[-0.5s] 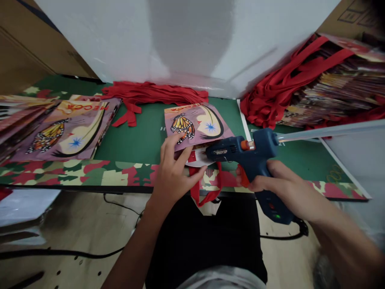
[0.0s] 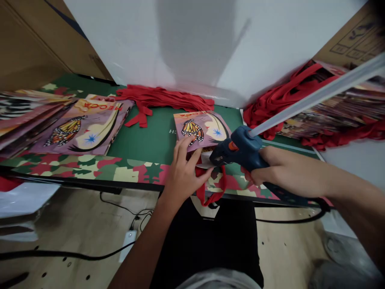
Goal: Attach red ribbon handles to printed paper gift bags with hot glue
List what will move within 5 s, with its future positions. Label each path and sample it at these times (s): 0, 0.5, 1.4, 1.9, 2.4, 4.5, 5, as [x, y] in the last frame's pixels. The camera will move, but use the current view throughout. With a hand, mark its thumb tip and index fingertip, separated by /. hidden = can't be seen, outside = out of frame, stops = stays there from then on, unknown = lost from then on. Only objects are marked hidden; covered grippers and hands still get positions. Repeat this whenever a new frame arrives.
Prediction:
butterfly-print paper gift bag: [202, 133] [205, 133] [208, 130] stops
blue hot glue gun: [248, 154] [264, 160] [284, 167] stops
left hand: [210, 164]/[206, 148] [208, 164]/[207, 149] [200, 157]/[206, 149] [196, 148]/[202, 148] [201, 166]/[203, 153] [209, 166]/[203, 150] [208, 166]/[204, 153]

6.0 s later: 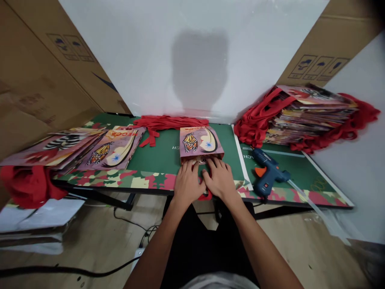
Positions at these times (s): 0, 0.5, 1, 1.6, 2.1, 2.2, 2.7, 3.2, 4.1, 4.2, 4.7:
left hand: [201, 176]/[199, 162] [201, 178]/[198, 162] [201, 177]/[198, 161] [191, 175]/[195, 173] [199, 175]/[200, 164] [197, 174]/[198, 161] [191, 174]/[197, 165] [196, 174]/[197, 163] [201, 176]/[199, 168] [201, 176]/[199, 170] [201, 176]/[202, 164]
right hand: [205, 170]/[206, 160] [204, 173]/[199, 162] [205, 172]/[203, 162] [207, 172]/[206, 176] [204, 173]/[199, 164] [206, 172]/[201, 162] [219, 170]/[208, 161] [212, 169]/[206, 159] [206, 170]/[203, 161] stops

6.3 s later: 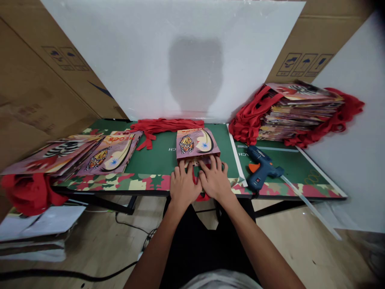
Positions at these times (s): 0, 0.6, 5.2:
butterfly-print paper gift bag: [197, 144] [197, 145] [190, 205]
red ribbon handle: [203, 197] [203, 197] [235, 175]
right hand: [201, 171]/[198, 160] [199, 170]/[194, 159] [233, 146]/[228, 155]

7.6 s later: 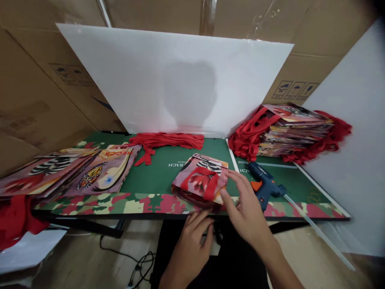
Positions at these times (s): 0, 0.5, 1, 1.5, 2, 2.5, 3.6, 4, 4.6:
red ribbon handle: [203, 175] [202, 174] [199, 167] [201, 163] [202, 161] [198, 164] [202, 171] [208, 166] [207, 164]
left hand: [208, 227]/[217, 225] [191, 170]/[191, 165] [200, 164]/[195, 173] [198, 167]/[194, 169] [202, 166]/[200, 164] [187, 161]/[193, 162] [190, 195]/[194, 174] [195, 187]/[191, 169] [192, 184]/[187, 166]
right hand: [223, 190]/[224, 173] [218, 189]/[213, 174] [202, 165]/[197, 158] [208, 161]/[204, 160] [209, 158]/[205, 159] [205, 161]/[200, 161] [207, 159]/[204, 164] [225, 194]/[217, 196] [207, 193]/[198, 183]

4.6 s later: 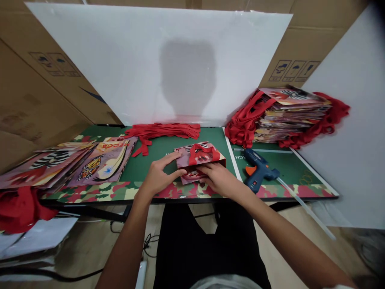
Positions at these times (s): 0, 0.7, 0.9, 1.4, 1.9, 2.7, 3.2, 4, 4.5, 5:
butterfly-print paper gift bag: [200, 162] [204, 167] [204, 166] [208, 166] [207, 165] [207, 166] [205, 166] [205, 171] [180, 177] [161, 164]
red ribbon handle: [202, 152] [206, 156] [206, 155] [211, 158] [210, 158] [208, 159] [208, 162] [197, 161] [163, 154] hidden
left hand: [187, 170]/[183, 154] [191, 177]/[187, 159] [191, 179]/[188, 160] [195, 186]/[193, 162] [193, 189]/[191, 164] [190, 188]/[192, 168] [194, 201]/[201, 193] [197, 195]/[204, 193] [153, 205]/[160, 198] [138, 190]/[133, 174]
right hand: [203, 179]/[194, 170] [208, 185]/[203, 181] [209, 185]/[204, 184] [194, 190]/[192, 181] [204, 200]/[194, 191] [206, 205]/[195, 195] [211, 198]/[201, 191] [199, 158]/[194, 161] [185, 123]/[187, 126] [193, 125]/[196, 125]

